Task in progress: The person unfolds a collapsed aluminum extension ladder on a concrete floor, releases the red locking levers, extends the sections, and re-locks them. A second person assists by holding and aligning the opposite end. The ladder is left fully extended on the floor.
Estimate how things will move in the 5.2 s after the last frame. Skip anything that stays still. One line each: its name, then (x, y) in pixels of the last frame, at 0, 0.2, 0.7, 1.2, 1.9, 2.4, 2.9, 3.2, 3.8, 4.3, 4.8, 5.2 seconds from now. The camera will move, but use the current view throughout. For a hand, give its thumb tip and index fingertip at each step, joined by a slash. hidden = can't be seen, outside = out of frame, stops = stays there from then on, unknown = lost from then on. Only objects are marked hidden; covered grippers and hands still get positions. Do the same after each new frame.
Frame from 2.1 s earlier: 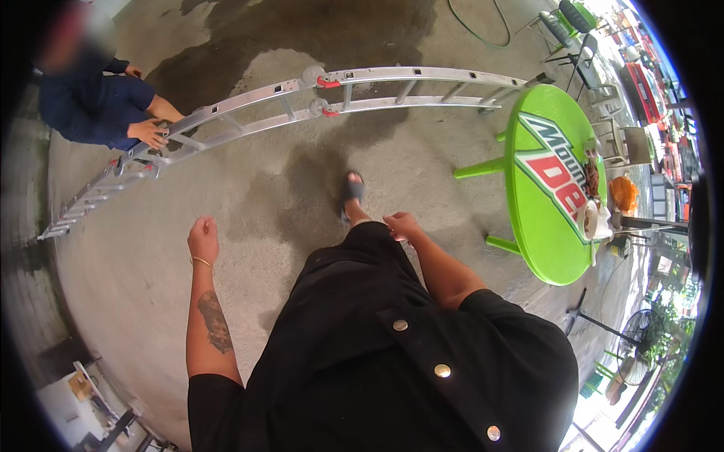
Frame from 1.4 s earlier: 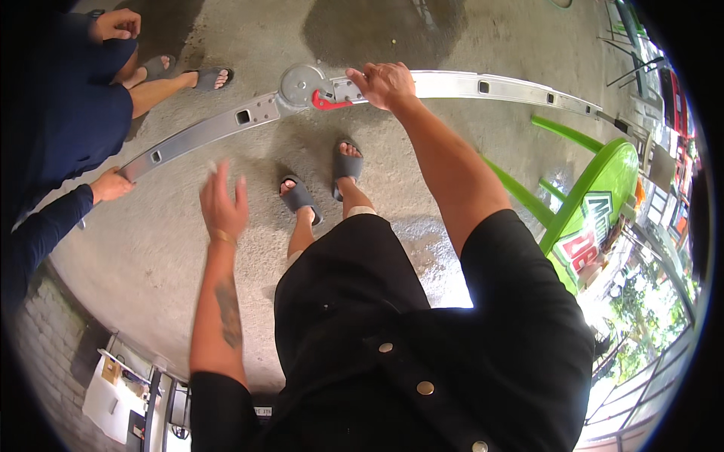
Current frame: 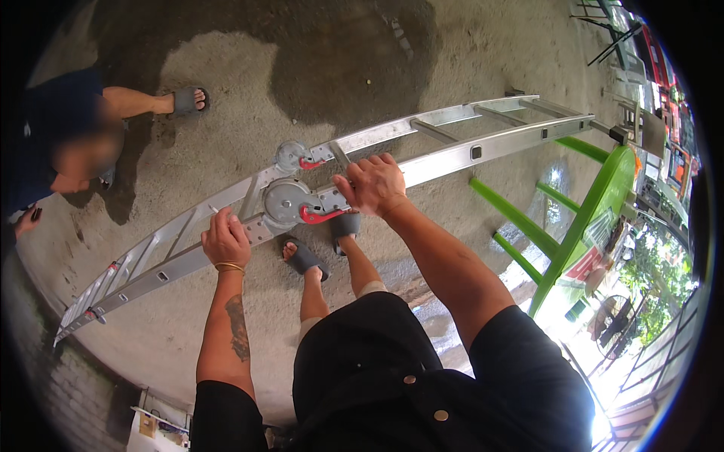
aluminum folding ladder: (290, 201) (288, 200) (288, 202) (287, 200) (284, 203) (284, 205) (283, 206) (280, 206) (280, 209) (270, 213) (270, 212) (278, 202)
white cigarette: (214, 209) (213, 208) (215, 210) (215, 207) (214, 206) (216, 204) (217, 203) (217, 200) stops
left hand: (233, 217)/(228, 209) (232, 218)/(228, 209) (233, 218)/(229, 210) (232, 215)/(229, 208) (233, 214)/(229, 208) (235, 213)/(230, 206) (238, 211)/(233, 204) (236, 210)/(231, 202) (241, 208)/(231, 201) stops
right hand: (340, 180)/(356, 179) (338, 180)/(355, 179) (339, 179)/(356, 179) (330, 202)/(353, 172) (313, 211)/(330, 178) (329, 213)/(328, 176) (315, 206)/(330, 179) (315, 203)/(328, 177) (374, 169)/(372, 163) (373, 169)/(371, 156) (368, 174)/(371, 158) (378, 173)/(374, 161)

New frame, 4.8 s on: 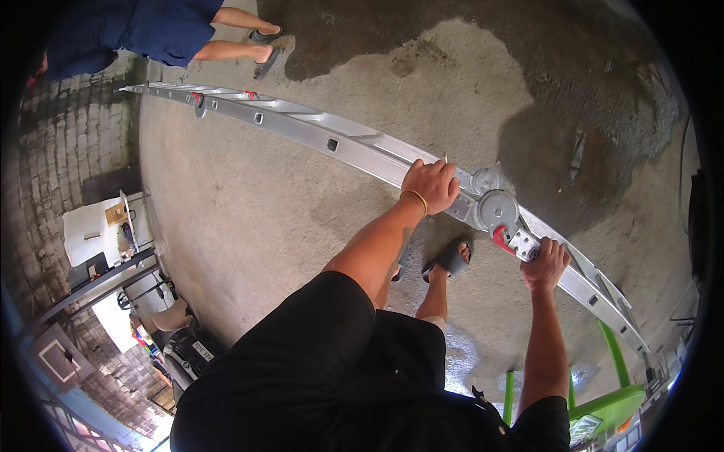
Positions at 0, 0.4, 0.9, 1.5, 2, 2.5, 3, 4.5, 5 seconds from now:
aluminum folding ladder: (497, 211) (490, 207) (489, 204) (488, 199) (488, 198) (491, 198) (492, 195) (506, 229) (514, 227)
white cigarette: (446, 158) (442, 154) (437, 149) (437, 146) (438, 147) (441, 146) (442, 145) hidden hidden
left hand: (453, 180)/(449, 175) (449, 177)/(445, 171) (443, 170)/(441, 166) (443, 165)/(439, 161) (445, 165)/(439, 163) (448, 166)/(443, 163) (448, 164)/(442, 162) (580, 304)/(620, 286) (589, 289)/(612, 282)
right hand: (531, 251)/(544, 244) (534, 257)/(540, 247) (529, 252)/(538, 235) (512, 239)/(503, 235) (500, 242)/(495, 235) (518, 254)/(509, 248) (503, 242)/(500, 235) (500, 234)/(527, 238) (492, 234)/(518, 236)

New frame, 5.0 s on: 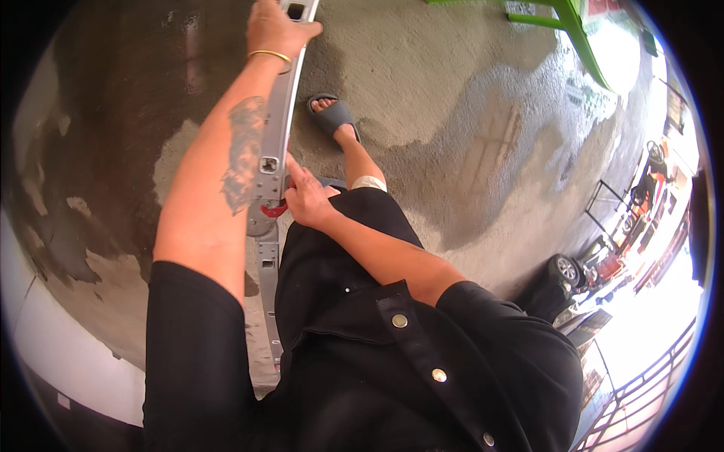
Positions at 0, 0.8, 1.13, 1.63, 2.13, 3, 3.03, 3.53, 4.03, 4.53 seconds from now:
aluminum folding ladder: (265, 215) (242, 214) (244, 192) (240, 201) (235, 203) (260, 186) (262, 182) (244, 202) (261, 226) (267, 215)
white cigarette: hidden (212, 25) (207, 180) (207, 189) (206, 188) (220, 178) (220, 174) (208, 186) (262, 174) (298, 170)
left hand: (308, 21)/outside (255, 42)/(215, 37) (265, 180)/(217, 166) (259, 180)/(212, 166) (256, 178)/(214, 165) (266, 176)/(225, 159) (267, 175)/(226, 159) (260, 176)/(228, 160) (282, 189)/(282, 165) (304, 188)/(309, 163)
right hand: (295, 192)/(290, 151) (271, 190)/(263, 180) (269, 186)/(257, 178) (269, 137)/(276, 133) (282, 138)/(282, 139) (286, 69)/(294, 72) (282, 82)/(291, 84) (285, 135)/(287, 136) (285, 142)/(287, 114) (277, 154)/(283, 122)

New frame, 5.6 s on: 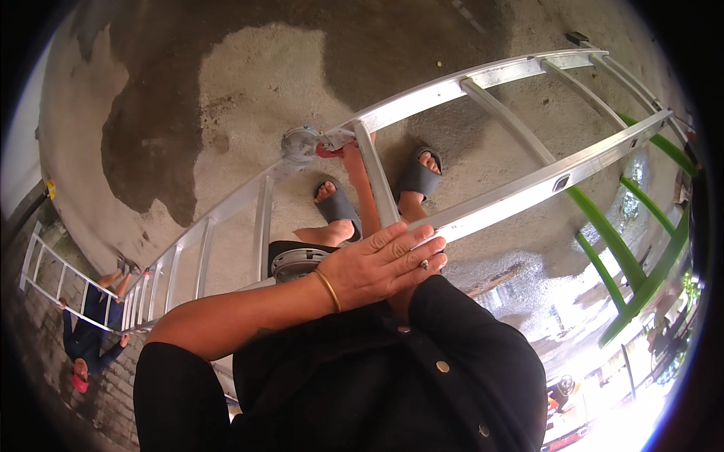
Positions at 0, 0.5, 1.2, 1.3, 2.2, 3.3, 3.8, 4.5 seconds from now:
aluminum folding ladder: (301, 258) (297, 244) (314, 238) (313, 232) (317, 223) (306, 219) (326, 161) (290, 176)
white cigarette: (424, 264) (420, 254) (421, 244) (412, 235) (398, 215) (308, 291) (317, 265) (330, 226)
left hand: (405, 273)/(439, 256) (396, 268)/(433, 253) (411, 261)/(438, 236) (405, 255)/(428, 227) (395, 239)/(408, 210) (347, 234)/(288, 272) (360, 192)/(324, 220) (361, 194)/(318, 215)
right hand: (311, 178)/(344, 144) (355, 185)/(375, 150) (357, 160)/(372, 133) (344, 148)/(360, 125) (566, 117)/(536, 113) (563, 99)/(562, 85) (539, 63)/(544, 75) (435, 122)/(427, 118)

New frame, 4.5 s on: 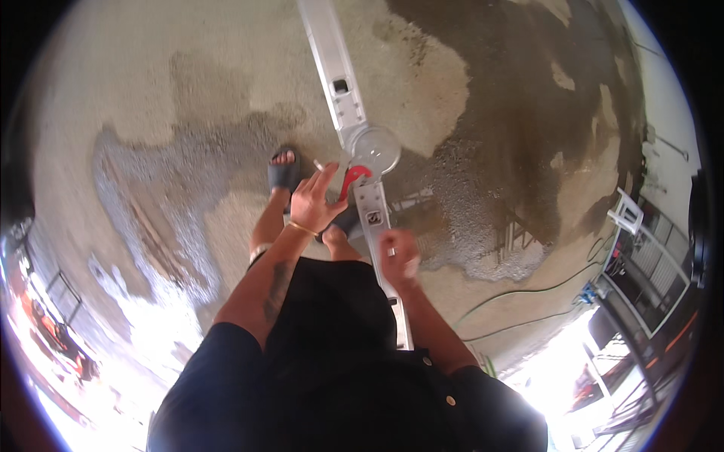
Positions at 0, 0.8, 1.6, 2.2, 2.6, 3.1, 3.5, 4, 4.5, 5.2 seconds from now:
aluminum folding ladder: (372, 151) (404, 165) (396, 160) (407, 161) (412, 161) (409, 163) (391, 148) (406, 160) (419, 125) (394, 121)
white cigarette: (319, 165) (362, 174) (364, 181) (370, 177) (374, 176) (372, 177) (351, 179) (358, 171) (371, 147) (340, 141)
left hand: (344, 197)/(336, 163) (359, 199)/(363, 175) (358, 199)/(365, 178) (366, 194)/(372, 173) (369, 194)/(377, 171) (366, 201)/(372, 174) (357, 205)/(366, 179) (366, 196)/(365, 165) (379, 175)/(380, 142) (353, 173)/(360, 141)
right hand: (382, 248)/(384, 243) (345, 168)/(358, 165) (332, 168)/(349, 162) (342, 164)/(364, 155) (344, 164)/(359, 158) (342, 165)/(364, 155) (330, 191)/(338, 181) (399, 293)/(426, 276) (406, 278)/(438, 261) (403, 298)/(424, 279)

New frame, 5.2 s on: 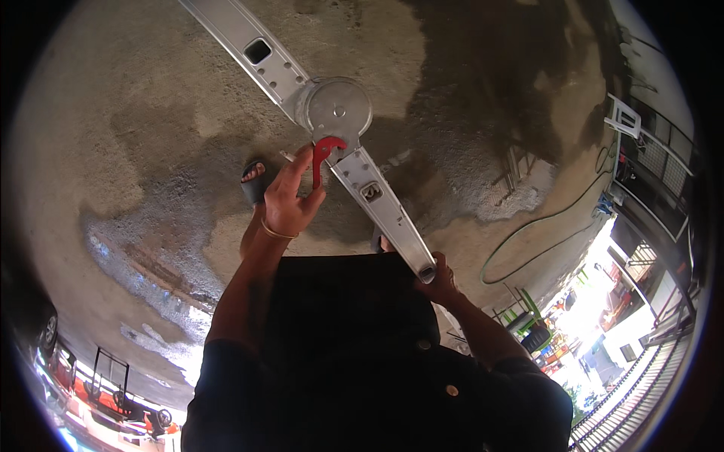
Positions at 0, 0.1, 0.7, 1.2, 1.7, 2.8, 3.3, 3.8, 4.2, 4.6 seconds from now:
aluminum folding ladder: (336, 114) (352, 103) (446, 108) (380, 103) (334, 133) (350, 110) (378, 112) (380, 113) (390, 101) (389, 107)
white cigarette: (287, 156) (302, 145) (344, 114) (379, 44) hidden hidden hidden hidden hidden hidden
left hand: (316, 183)/(307, 150) (330, 175)/(322, 141) (382, 119)/(392, 78) (387, 46)/(357, 43) (353, 81)/(334, 82) (385, 67)/(365, 69) (399, 68)/(379, 68) (395, 67)/(374, 68) (403, 61)/(378, 61) (408, 68)/(379, 67)
right hand: (416, 279)/(433, 253) (425, 274)/(441, 249) (469, 263)/(477, 285) (475, 243)/(488, 258) (455, 291)/(452, 292) (413, 206)/(436, 188) (378, 171)/(395, 166) (431, 214)/(465, 201) (461, 259)/(484, 242) (491, 261)/(476, 264)

